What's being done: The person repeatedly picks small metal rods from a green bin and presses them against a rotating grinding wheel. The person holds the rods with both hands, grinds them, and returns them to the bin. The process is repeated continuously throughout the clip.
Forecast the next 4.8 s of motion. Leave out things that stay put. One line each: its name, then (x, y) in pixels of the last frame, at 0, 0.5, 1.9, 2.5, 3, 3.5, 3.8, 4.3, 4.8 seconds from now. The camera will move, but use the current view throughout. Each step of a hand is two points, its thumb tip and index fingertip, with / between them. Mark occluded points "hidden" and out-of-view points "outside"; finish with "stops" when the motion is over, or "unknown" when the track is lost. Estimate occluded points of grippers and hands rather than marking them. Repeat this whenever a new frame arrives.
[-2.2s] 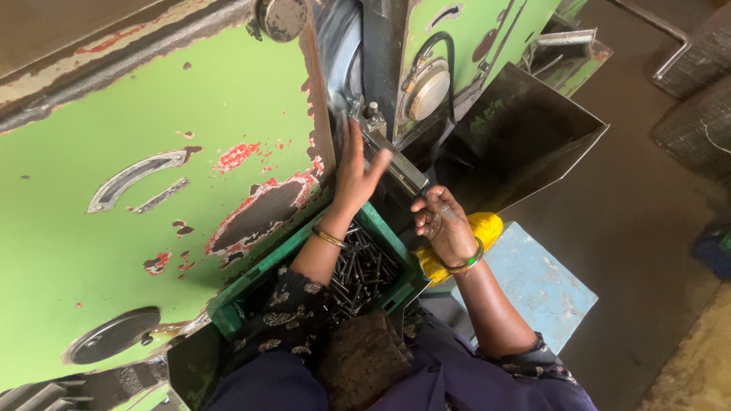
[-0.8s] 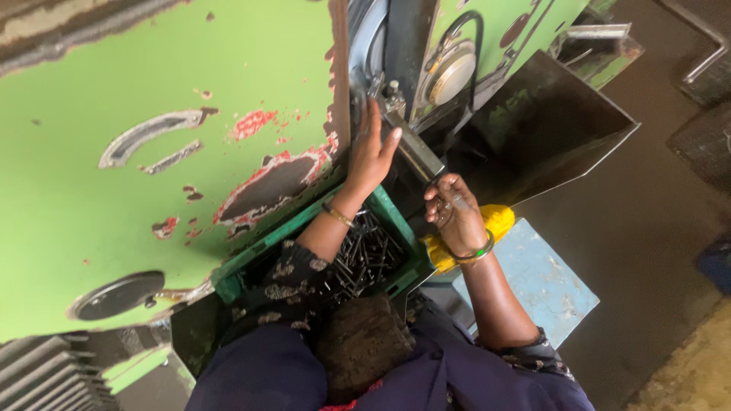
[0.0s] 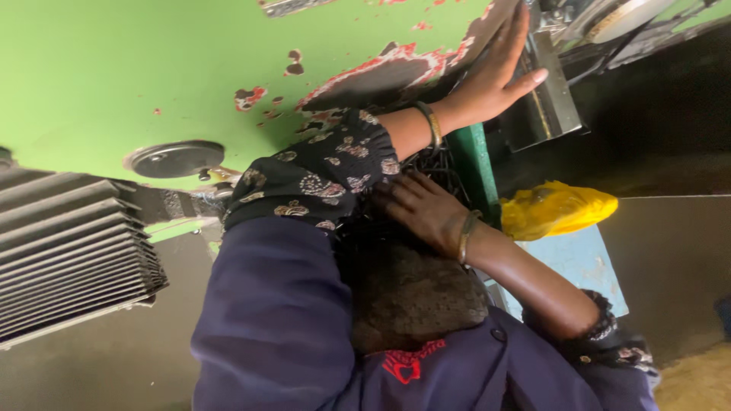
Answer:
bunch of small metal rods: hidden hidden hidden (429, 183) (443, 176) (434, 183) (424, 188) (435, 186) (428, 195)
right hand: (406, 221)/(375, 196) (404, 219)/(371, 198) (402, 204)/(392, 197) (425, 210)/(423, 191) (431, 168)/(425, 175) (419, 186)/(416, 174) (415, 207)/(419, 175) (424, 191)/(421, 183) (422, 214)/(415, 191)

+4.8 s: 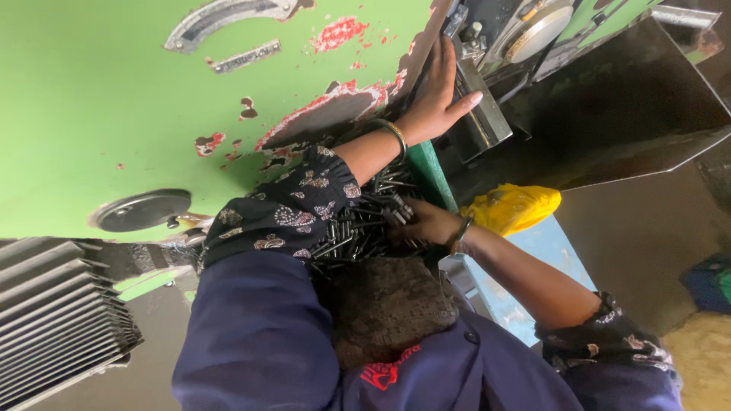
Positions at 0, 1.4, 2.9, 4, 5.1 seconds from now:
bunch of small metal rods: (399, 213) (495, 174) (485, 177) (475, 183) (486, 173)
left hand: (477, 97)/(446, 40) (454, 99)/(425, 43) (444, 98)/(423, 43) (443, 113)/(417, 54) (446, 99)/(419, 48)
right hand: (395, 232)/(386, 211) (494, 166)/(487, 154) (491, 159)/(484, 148) (482, 162)/(474, 163) (494, 157)/(481, 158)

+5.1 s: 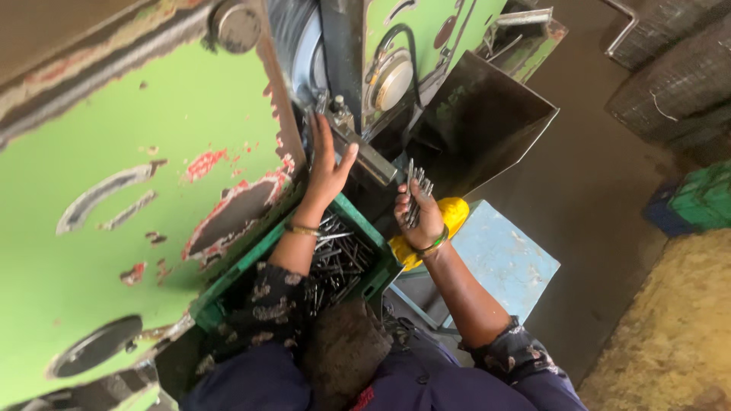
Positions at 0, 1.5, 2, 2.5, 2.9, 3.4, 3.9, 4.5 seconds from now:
bunch of small metal rods: (416, 194) (401, 187) (405, 186) (413, 185) (418, 185) (415, 184) stops
left hand: (356, 147)/(319, 113) (353, 153)/(309, 106) (350, 137)/(316, 105) (369, 150)/(323, 104) (376, 154)/(322, 102) (361, 139)/(323, 100) (372, 149)/(318, 98) (347, 125)/(319, 95)
right hand: (416, 179)/(407, 183) (401, 168)/(393, 167) (407, 186)/(393, 169) (415, 170)/(407, 162) (415, 168)/(415, 155) (420, 164)/(407, 159) (410, 182)/(399, 156) (407, 169)/(405, 161)

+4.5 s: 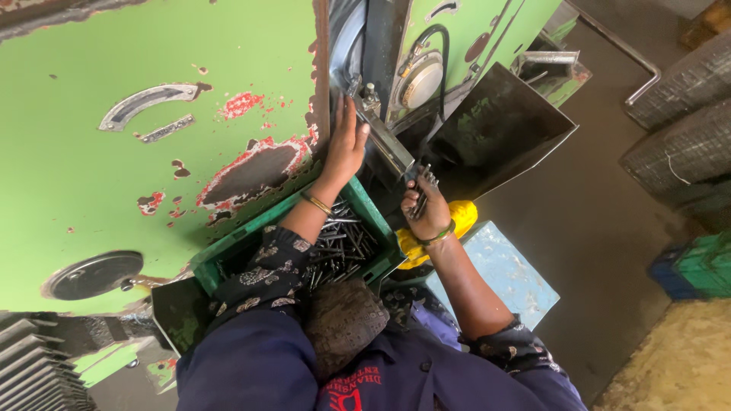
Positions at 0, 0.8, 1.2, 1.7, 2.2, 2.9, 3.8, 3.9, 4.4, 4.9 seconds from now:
left hand: (370, 124)/(348, 91) (377, 137)/(348, 97) (389, 152)/(346, 97) (383, 147)/(348, 99) (392, 165)/(346, 99) (372, 135)/(346, 98) (388, 153)/(345, 96) (391, 165)/(344, 98) (379, 143)/(345, 99) (386, 151)/(345, 98)
right hand: (421, 175)/(420, 167) (423, 173)/(417, 160) (418, 186)/(414, 158) (427, 175)/(416, 163) (427, 177)/(428, 159) (425, 173)/(420, 183) (426, 176)/(418, 169) (428, 176)/(418, 170) (428, 174)/(421, 169) (420, 180)/(413, 155)

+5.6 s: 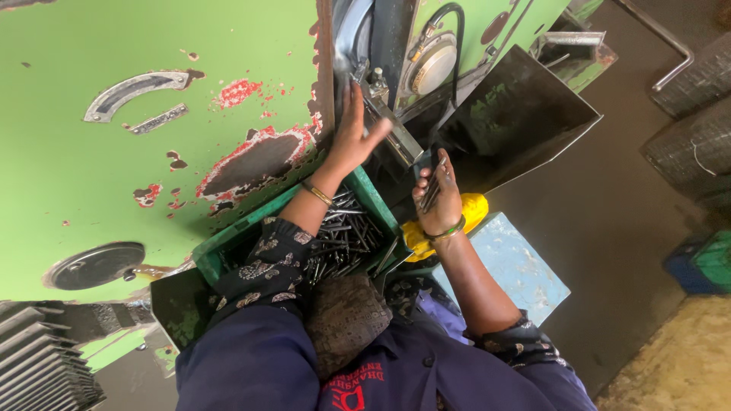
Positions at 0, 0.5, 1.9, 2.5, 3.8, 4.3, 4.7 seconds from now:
bunch of small metal rods: (432, 186) (433, 180) (425, 181) (432, 183) (424, 181) (435, 171) (430, 164)
left hand: (391, 125)/(353, 81) (392, 135)/(354, 83) (387, 120)/(351, 78) (390, 133)/(354, 83) (379, 114)/(353, 80) (394, 141)/(354, 82) (383, 125)/(355, 84)
right hand: (442, 165)/(441, 149) (444, 165)/(435, 156) (427, 176)/(430, 152) (445, 163)/(435, 160) (428, 176)/(430, 159) (443, 165)/(437, 159) (442, 167)/(427, 147)

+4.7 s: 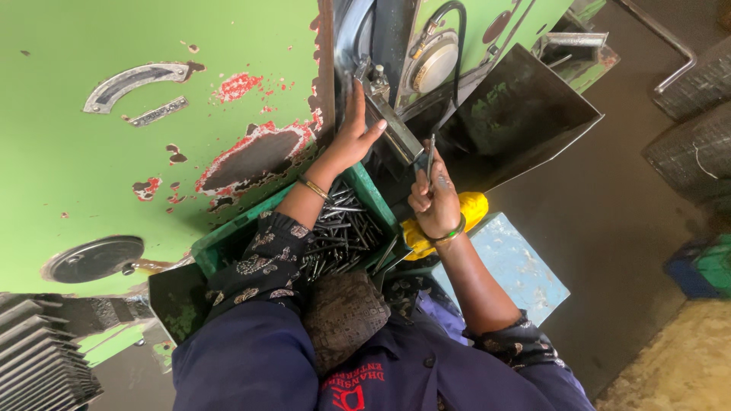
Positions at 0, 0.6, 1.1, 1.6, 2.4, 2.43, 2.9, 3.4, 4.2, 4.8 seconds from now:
small metal rod: hidden hidden hidden (369, 234) (415, 153) (413, 153) hidden hidden hidden hidden
left hand: (384, 124)/(356, 82) (399, 151)/(353, 80) (401, 142)/(355, 81) (392, 130)/(355, 79) (408, 140)/(362, 76) (408, 137)/(363, 75) (395, 111)/(361, 70) (402, 125)/(363, 69) (389, 108)/(362, 70) (388, 107)/(361, 70)
right hand: (442, 166)/(428, 146) (439, 165)/(425, 147) (387, 234)/(380, 225) (384, 232)/(383, 225) (436, 158)/(419, 160) (432, 162)/(417, 164) (347, 215)/(336, 202) (333, 206)/(325, 195) (335, 221)/(337, 220) (328, 222)/(328, 213)

